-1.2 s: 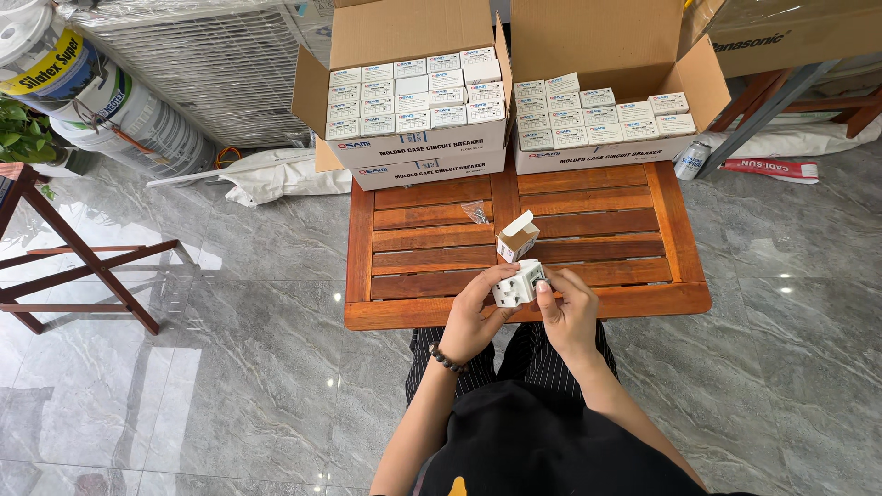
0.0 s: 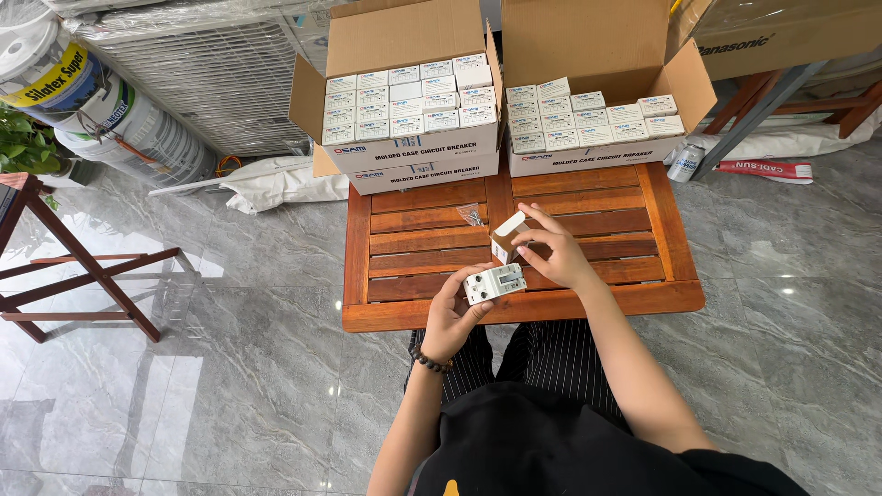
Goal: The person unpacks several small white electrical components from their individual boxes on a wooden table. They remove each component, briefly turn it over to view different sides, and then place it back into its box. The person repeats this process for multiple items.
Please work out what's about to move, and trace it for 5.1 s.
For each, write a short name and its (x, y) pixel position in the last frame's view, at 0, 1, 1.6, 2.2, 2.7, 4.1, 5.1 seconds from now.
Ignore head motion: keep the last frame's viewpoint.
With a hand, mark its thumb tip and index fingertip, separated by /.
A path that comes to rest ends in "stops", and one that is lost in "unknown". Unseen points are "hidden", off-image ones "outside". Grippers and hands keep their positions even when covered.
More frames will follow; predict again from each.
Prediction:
white circuit breaker: (495, 282) (502, 258) (487, 255) (486, 250) (485, 256) stops
small white cardboard box: (507, 241) (509, 248) (497, 260) stops
small clear bag of screws: (470, 215) (470, 215) (470, 215) (470, 215) (470, 215) (472, 222) (496, 282)
left hand: (491, 301)/(482, 271) (499, 270)/(495, 243) (485, 268)/(484, 240) (487, 264)/(489, 235) (483, 269)/(486, 244) (466, 245)/(482, 227) (487, 286)/(480, 290)
right hand: (517, 248)/(513, 244) (516, 269)/(512, 245) (519, 266)/(502, 252) (517, 265)/(498, 239) (517, 265)/(498, 242) (514, 292)/(525, 251) (513, 269)/(494, 277)

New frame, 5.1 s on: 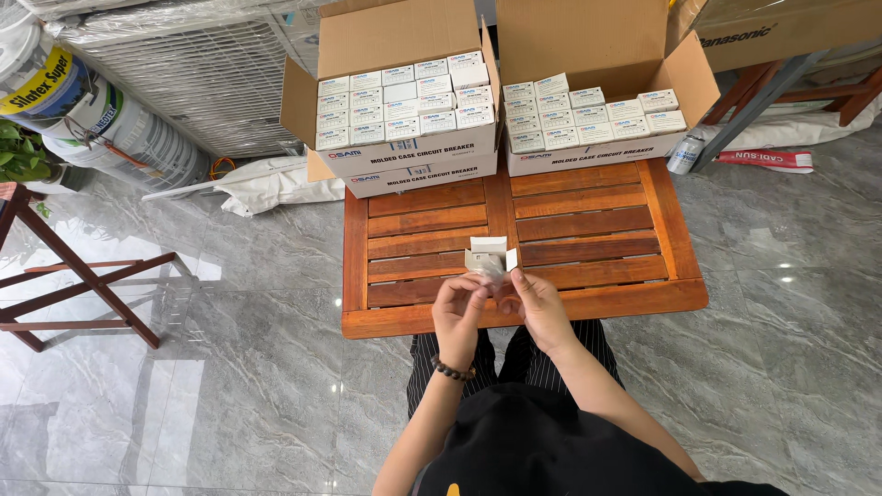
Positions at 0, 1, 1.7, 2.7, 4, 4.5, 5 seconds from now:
small clear bag of screws: (493, 282) (504, 297) (499, 288) (491, 267) hidden hidden hidden
left hand: (484, 287)/(477, 291) (491, 278)/(496, 285) (477, 274)/(476, 275) (487, 268)/(482, 264) (485, 274)/(472, 252) (474, 264)/(470, 258) (475, 274)/(483, 259)
right hand: (510, 269)/(491, 277) (512, 278)/(503, 280) (514, 288)/(512, 268) (529, 272)/(529, 258) (514, 273)/(505, 257) (502, 267)/(495, 261) (504, 267)/(496, 251)

